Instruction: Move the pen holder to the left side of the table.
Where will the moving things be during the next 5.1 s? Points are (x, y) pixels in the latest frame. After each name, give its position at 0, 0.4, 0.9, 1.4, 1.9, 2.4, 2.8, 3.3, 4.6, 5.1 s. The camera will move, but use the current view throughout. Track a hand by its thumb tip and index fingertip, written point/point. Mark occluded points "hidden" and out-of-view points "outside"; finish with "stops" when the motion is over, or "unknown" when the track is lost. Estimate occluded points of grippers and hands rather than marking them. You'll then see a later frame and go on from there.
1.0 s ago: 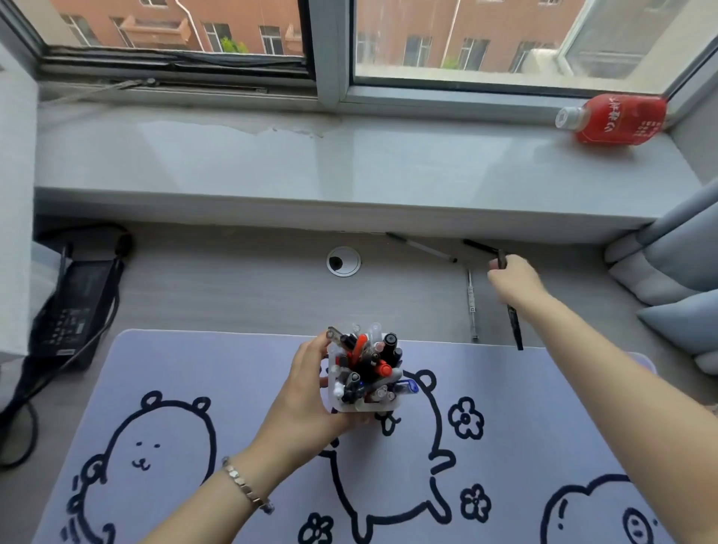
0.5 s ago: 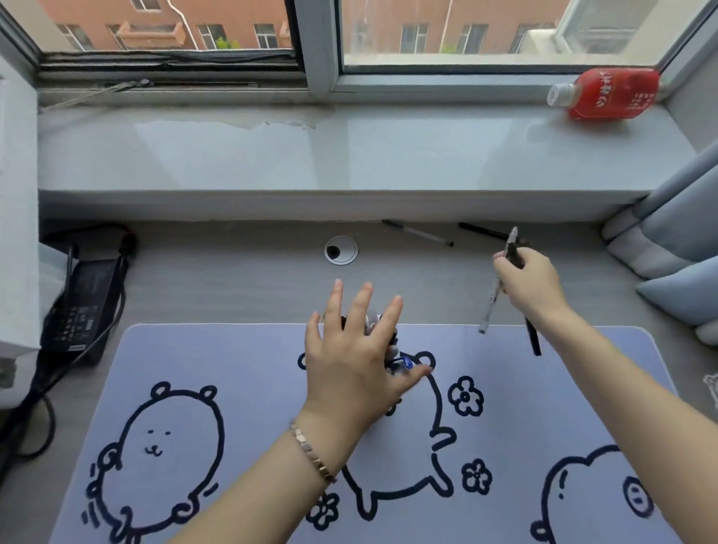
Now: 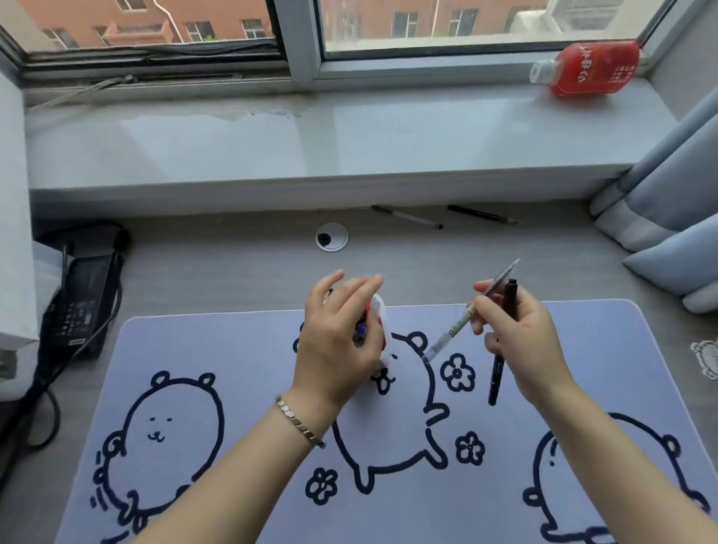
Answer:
white pen holder full of pens: (371, 334) (365, 340) (360, 338) (360, 338) (363, 333) (361, 325) (367, 331) (368, 336) (351, 338) (351, 334)
thick black pen: (501, 342) (435, 318) (426, 314) (401, 295) (376, 322) hidden hidden hidden hidden hidden
clear silver pen: (471, 312) (405, 308) hidden hidden hidden hidden hidden hidden hidden hidden
translucent pen with dark ends: (408, 216) (408, 216) (408, 216) (408, 216) (408, 216) (407, 229) (453, 274) (374, 314) (375, 310) hidden
slim black pen with metal tip: (482, 214) (482, 214) (482, 214) (482, 214) (482, 214) (482, 214) (482, 214) (482, 214) (438, 319) (376, 322)
left hand: (371, 308)/(379, 288) (377, 320)/(374, 305) (371, 325)/(375, 281) (368, 323)/(365, 291) (365, 314)/(364, 287) (396, 343)/(360, 292) (366, 309)/(377, 302) (364, 306)/(371, 302) (374, 380)/(327, 285) (377, 370)/(322, 281)
right hand: (476, 298)/(471, 290) (397, 305)/(394, 299) (384, 322)/(391, 292) (414, 262)/(412, 247) (386, 277)/(386, 281) (428, 232)/(435, 226) (462, 260)/(470, 265) (378, 316)/(382, 309) (431, 318)/(421, 318) (374, 309)/(374, 301)

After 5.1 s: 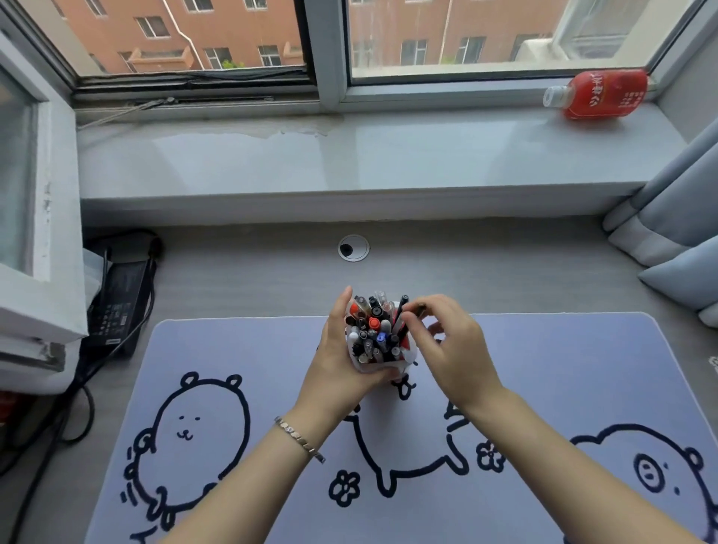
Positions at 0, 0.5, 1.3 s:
white pen holder full of pens: (379, 337) (382, 333) (251, 273)
left hand: (404, 372)/(354, 285) (411, 372)/(358, 290) (257, 300)/(219, 220)
right hand: (403, 312)/(402, 305) (416, 332)/(404, 325) (419, 330)/(414, 324)

